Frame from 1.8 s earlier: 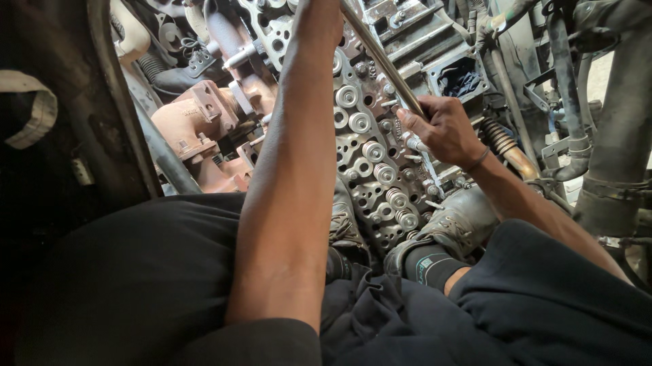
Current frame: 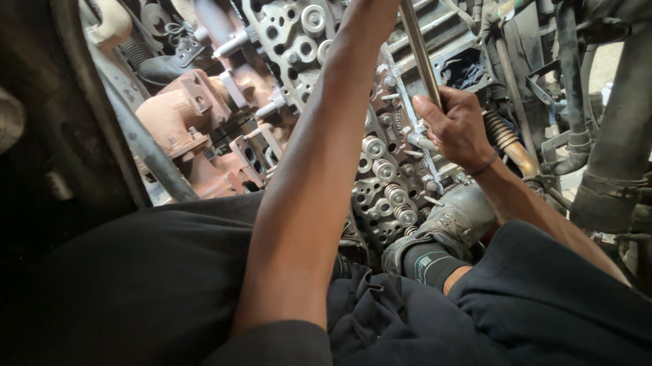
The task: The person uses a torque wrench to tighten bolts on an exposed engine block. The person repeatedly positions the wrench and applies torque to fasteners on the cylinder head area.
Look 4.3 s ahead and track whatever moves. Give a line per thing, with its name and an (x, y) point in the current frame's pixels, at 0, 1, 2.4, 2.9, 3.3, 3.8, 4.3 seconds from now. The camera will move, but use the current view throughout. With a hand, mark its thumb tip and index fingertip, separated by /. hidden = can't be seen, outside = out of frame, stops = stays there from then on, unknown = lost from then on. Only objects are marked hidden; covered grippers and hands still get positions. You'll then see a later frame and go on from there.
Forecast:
long steel torque wrench: (413, 30) (371, 6) (168, 92) (202, 72) (233, 68) (243, 61) (259, 70)
right hand: (417, 95)/(425, 118) (399, 112)/(403, 132) (316, 175)/(323, 171) (337, 158)/(344, 146) (351, 154)/(364, 150) (341, 143)/(353, 146) (423, 91)/(403, 107)

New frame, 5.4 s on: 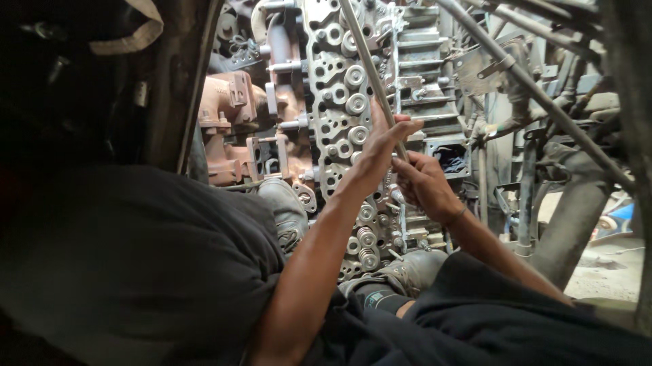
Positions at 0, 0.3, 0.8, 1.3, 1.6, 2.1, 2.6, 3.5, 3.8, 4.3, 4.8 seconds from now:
long steel torque wrench: (374, 79) (368, 84) (363, 85) (357, 81) (359, 73) (367, 82) (389, 87) (412, 88) stops
left hand: (416, 123)/(373, 99) (414, 127)/(376, 103) (405, 121)/(376, 100) (397, 115)/(374, 92) (405, 117)/(377, 90) (413, 118)/(368, 90) (431, 132)/(379, 93) (430, 147)/(406, 106) (426, 144)/(401, 107) stops
right hand: (395, 161)/(399, 174) (393, 162)/(397, 177) (392, 163)/(396, 179) (395, 167)/(397, 189) (397, 167)/(401, 187) (392, 171)/(400, 189) (398, 173)/(405, 189) (406, 168)/(411, 186) stops

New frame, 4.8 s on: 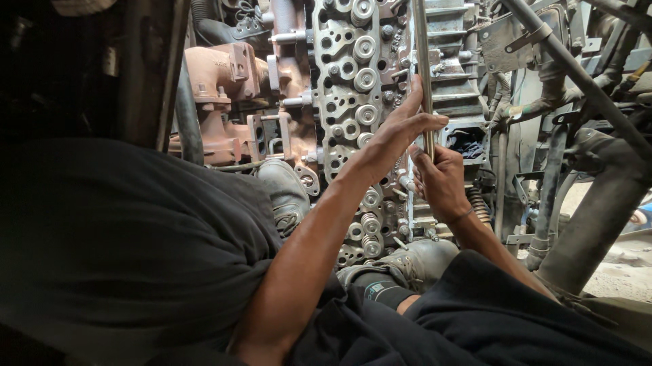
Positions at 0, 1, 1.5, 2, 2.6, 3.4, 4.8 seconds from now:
long steel torque wrench: (423, 57) (426, 61) (424, 53) (409, 55) (317, 63) (320, 62) (349, 64)
left hand: (439, 121)/(413, 79) (442, 122)/(416, 76) outside outside outside outside outside
right hand: (414, 148)/(418, 167) (415, 147)/(419, 166) (413, 148)/(418, 167) (395, 157)/(398, 177) (333, 150)/(343, 169) (328, 154)/(331, 168) (335, 158)/(337, 175)

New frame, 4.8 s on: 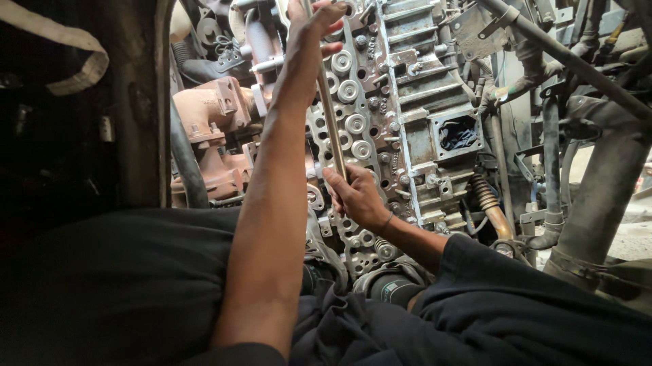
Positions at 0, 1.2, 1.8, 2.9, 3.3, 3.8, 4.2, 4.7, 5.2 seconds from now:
long steel torque wrench: (323, 81) (330, 85) (368, 94) (380, 83) (368, 71) (359, 73) (347, 65) (293, 83) (288, 94)
left hand: (330, 14)/outside (347, 16)/outside (415, 48)/outside (428, 66)/(382, 6) (399, 35)/(366, 3) (393, 25)/(361, 5) (368, 3)/outside (277, 25)/(283, 46) (264, 37)/(279, 62)
right hand: (327, 172)/(333, 188) (328, 174)/(335, 188) (343, 173)/(347, 186) (350, 167)/(350, 181) (355, 156)/(353, 178) (353, 157)/(353, 178) (349, 150)/(353, 171) (334, 162)/(338, 179) (327, 171)/(325, 182)

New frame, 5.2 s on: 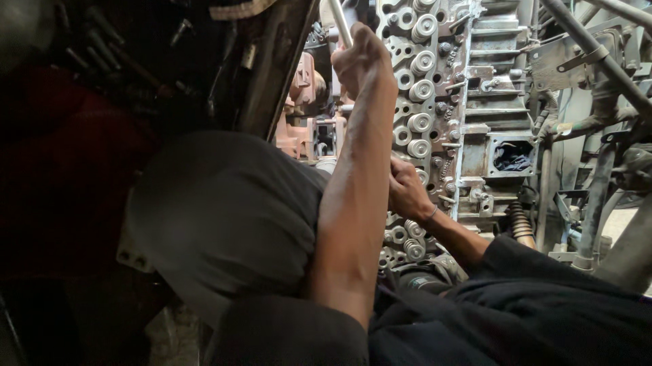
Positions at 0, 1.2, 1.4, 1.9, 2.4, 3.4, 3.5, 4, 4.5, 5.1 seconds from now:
long steel torque wrench: (364, 81) (389, 74) (400, 75) (441, 90) (467, 102) (410, 81) (401, 82) (381, 80) (391, 84) (407, 84)
left hand: (360, 24)/(361, 51) (423, 31)/(396, 42) (439, 33)/(408, 40) (497, 60)/(457, 34) (531, 86)/(502, 51) (424, 10)/(425, 42) (410, 11)/(413, 50) (400, 22)/(381, 47) (428, 26)/(391, 41) (453, 28)/(416, 40)
right hand: (381, 162)/(374, 172) (386, 164)/(386, 178) (387, 164)/(386, 177) (404, 164)/(400, 179) (416, 169)/(408, 173) (403, 156)/(401, 175) (401, 158)/(398, 175) (386, 162)/(387, 178) (390, 161)/(388, 174) (396, 161)/(392, 175)

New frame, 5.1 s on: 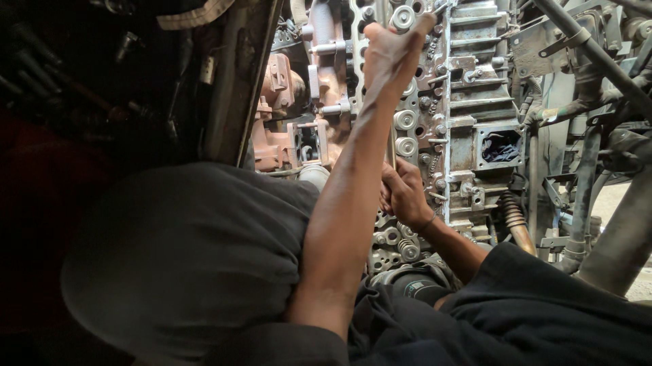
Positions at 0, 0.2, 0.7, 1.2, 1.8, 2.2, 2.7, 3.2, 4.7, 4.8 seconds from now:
long steel torque wrench: (388, 81) (399, 82) (413, 85) (420, 85) (417, 84) (420, 86) (405, 77) (394, 71) (414, 56) (416, 56)
left hand: (432, 20)/(394, 33) (449, 25)/(405, 31) (467, 34)/(419, 34) (475, 42)/(425, 32) (474, 41)/(422, 29) (477, 45)/(424, 29) (451, 32)/(415, 28) (413, 18)/(422, 8) outside/(415, 6) outside
right hand: (383, 162)/(380, 176) (387, 161)/(384, 177) (392, 160)/(387, 177) (396, 161)/(389, 176) (393, 160)/(388, 175) (395, 161)/(389, 175) (388, 158)/(386, 177) (385, 155)/(382, 173) (433, 128)/(441, 147) (434, 128)/(442, 147)

